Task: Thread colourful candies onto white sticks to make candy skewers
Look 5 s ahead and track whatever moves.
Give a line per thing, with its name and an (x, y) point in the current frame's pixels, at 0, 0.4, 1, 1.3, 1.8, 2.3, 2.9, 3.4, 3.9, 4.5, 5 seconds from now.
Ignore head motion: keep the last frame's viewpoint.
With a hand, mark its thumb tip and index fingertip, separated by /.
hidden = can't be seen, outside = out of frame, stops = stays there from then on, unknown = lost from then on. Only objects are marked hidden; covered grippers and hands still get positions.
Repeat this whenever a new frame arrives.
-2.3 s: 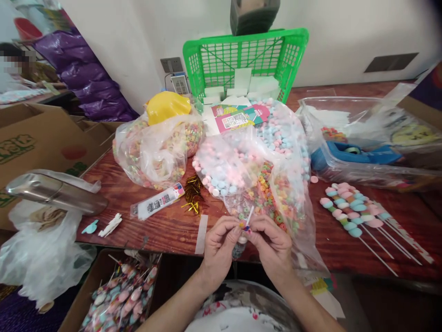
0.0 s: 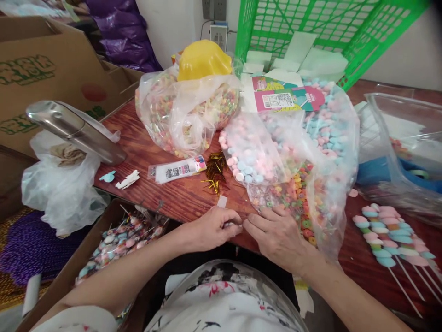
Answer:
pastel candy skewer: (231, 226) (200, 220) (211, 226) (218, 230) (232, 227) (259, 240) (256, 266) (250, 270) (234, 271) (215, 276) (192, 268)
clear printed candy wrapper: (229, 226) (199, 222) (207, 232) (215, 236) (229, 233) (258, 247) (255, 273) (246, 276) (229, 278) (205, 280) (183, 265)
gold twist tie: hidden hidden hidden hidden (259, 208) (267, 219) (269, 246) (253, 240) (238, 239) (227, 247) hidden
left hand: (244, 232)/(239, 240) (209, 210)/(209, 218) (225, 207)/(223, 210) (230, 210)/(228, 214) (247, 209)/(246, 211) (267, 213)/(267, 215) (276, 237)/(267, 237) (266, 245)/(261, 246) (250, 251)/(248, 255) (234, 270)/(230, 270) (208, 285)/(213, 276)
right hand: (251, 228)/(246, 230) (246, 187)/(246, 190) (259, 196)/(253, 196) (246, 194)/(241, 198) (268, 211)/(266, 219) (279, 224)/(278, 223) (284, 251)/(275, 259) (276, 264)/(260, 256) (255, 252)/(258, 241) (235, 263)/(239, 275) (222, 281)/(216, 276)

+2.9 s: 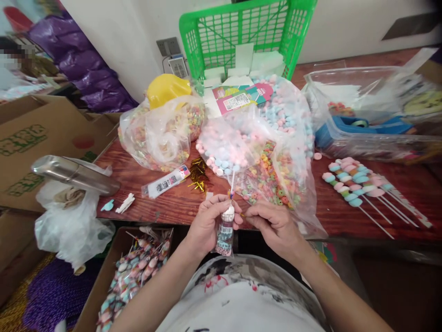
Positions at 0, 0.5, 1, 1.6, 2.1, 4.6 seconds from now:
pastel candy skewer: (226, 229) (223, 235) (216, 242) (204, 253) (184, 252) hidden
clear printed candy wrapper: (225, 234) (221, 240) (213, 249) (198, 259) (177, 252) hidden
gold twist tie: (240, 215) (223, 213) (215, 218) (210, 228) hidden hidden
left hand: (235, 203)/(233, 207) (234, 213)/(234, 217) (225, 224)/(227, 228) (215, 241)/(215, 244) (196, 257)/(201, 252) (173, 186)/(175, 183)
right hand: (251, 214)/(246, 224) (242, 224)/(222, 218) (231, 223)/(227, 213) (218, 237)/(224, 246) (203, 248)/(203, 251) (324, 188)/(332, 172)

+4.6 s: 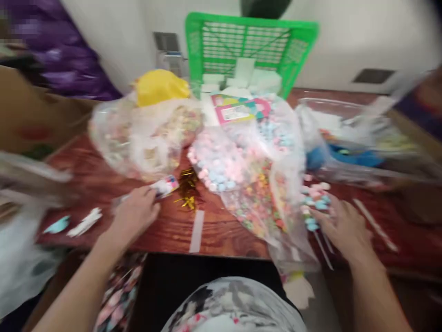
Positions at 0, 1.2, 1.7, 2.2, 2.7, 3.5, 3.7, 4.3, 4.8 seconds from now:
pastel candy skewer: hidden hidden (263, 219) (244, 221) (242, 231) (228, 241) (232, 246) (237, 250) (232, 257)
clear printed candy wrapper: (157, 190) (162, 188) (200, 220) (201, 227) (205, 227) (217, 240) (222, 247) (233, 251) (232, 257)
left hand: (160, 202)/(163, 198) (160, 197)/(162, 198) (195, 224)/(192, 228) (194, 224)/(193, 229) (199, 225)/(197, 231) (227, 252)/(218, 244) (238, 269)/(225, 252) (246, 280)/(245, 226) (260, 288)/(250, 268)

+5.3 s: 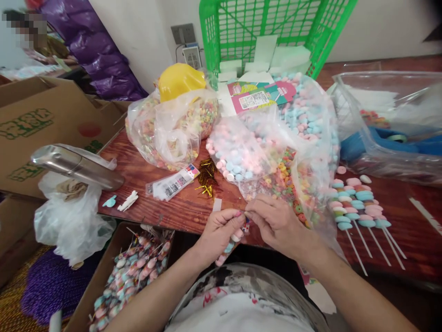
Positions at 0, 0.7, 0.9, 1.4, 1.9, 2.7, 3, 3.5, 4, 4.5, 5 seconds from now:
pastel candy skewer: (231, 244) (230, 240) (222, 244) (233, 237) (205, 261) (174, 229) (177, 229) (191, 228) (213, 227) (215, 226) (234, 228)
clear printed candy wrapper: (231, 244) (230, 240) (222, 244) (236, 235) (203, 261) (174, 229) (177, 229) (191, 228) (213, 227) (215, 226) (234, 228)
gold twist tie: hidden hidden hidden hidden hidden hidden (218, 171) (217, 185) (214, 202) (217, 200) (237, 206)
left hand: (248, 214)/(248, 221) (245, 217)/(241, 231) (243, 218)/(233, 235) (243, 239)/(238, 248) (230, 244)/(224, 256) (182, 205)/(187, 212) (184, 205)/(190, 212) (198, 203)/(201, 209) (220, 207)/(218, 218) (223, 204)/(222, 213) (242, 215)/(240, 229)
right hand: (256, 211)/(249, 215) (246, 208)/(242, 218) (254, 213)/(240, 209) (248, 226)/(251, 239) (237, 235)/(230, 243) (211, 175)/(211, 180) (218, 174)/(218, 178) (222, 184)/(219, 189) (225, 207)/(209, 200) (232, 213)/(228, 202) (241, 219)/(243, 227)

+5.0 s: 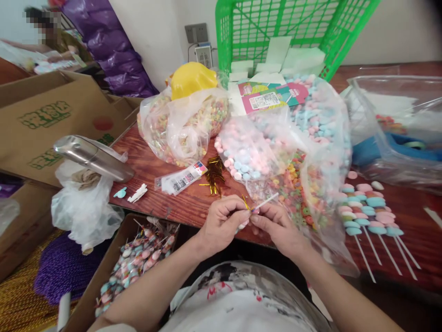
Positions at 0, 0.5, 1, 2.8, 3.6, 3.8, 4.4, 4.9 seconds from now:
pastel candy skewer: (242, 224) (239, 265) (244, 273) hidden hidden hidden hidden hidden
pastel candy skewer: hidden hidden hidden hidden (381, 211) (383, 214) (369, 210) (291, 220)
clear printed candy wrapper: (242, 224) (237, 266) (242, 272) hidden hidden hidden hidden hidden
clear printed candy wrapper: hidden hidden hidden hidden (186, 171) (187, 172) (235, 215) (230, 215)
gold twist tie: (245, 203) (267, 251) hidden hidden hidden hidden hidden hidden
left hand: (250, 211)/(248, 225) (269, 265)/(265, 267) (286, 294)/(273, 289) (168, 238)/(169, 236) (189, 177)/(185, 180) (187, 178)/(186, 180) (225, 217)/(231, 220) (220, 216)/(220, 222)
right hand: (248, 216)/(250, 224) (287, 264)/(268, 262) (295, 287)/(274, 293) (244, 245)/(240, 253) (388, 231)/(393, 234) (391, 234)/(391, 235) (396, 240)/(400, 236) (330, 246)/(326, 240)

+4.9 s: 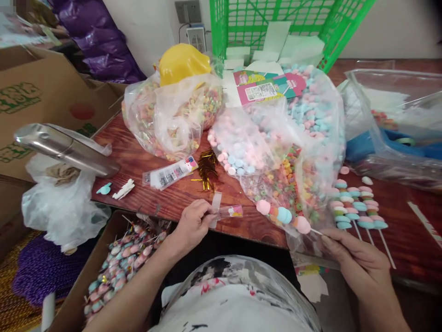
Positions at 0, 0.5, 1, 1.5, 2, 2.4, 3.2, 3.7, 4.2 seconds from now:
pastel candy skewer: (285, 216) (265, 219) (262, 225) (260, 228) (247, 225) (241, 224) (230, 224) (225, 227) (215, 237)
clear printed candy wrapper: (224, 212) (222, 214) (223, 217) (227, 218) (229, 220) (234, 221) (230, 224) (225, 227) (215, 237)
left hand: (213, 213)/(213, 219) (214, 214)/(212, 220) (214, 216)/(213, 222) (214, 216)/(213, 221) (220, 221)/(227, 219) (230, 226)/(233, 217) (244, 205)/(241, 212) (230, 209)/(234, 220) (233, 214)/(225, 229)
right hand: (322, 241)/(319, 235) (303, 240)/(295, 237) (304, 243)/(292, 238) (301, 247)/(292, 244) (288, 235)/(275, 234) (282, 236)/(270, 232) (257, 205)/(252, 202) (241, 206)/(233, 207) (245, 209)/(235, 209)

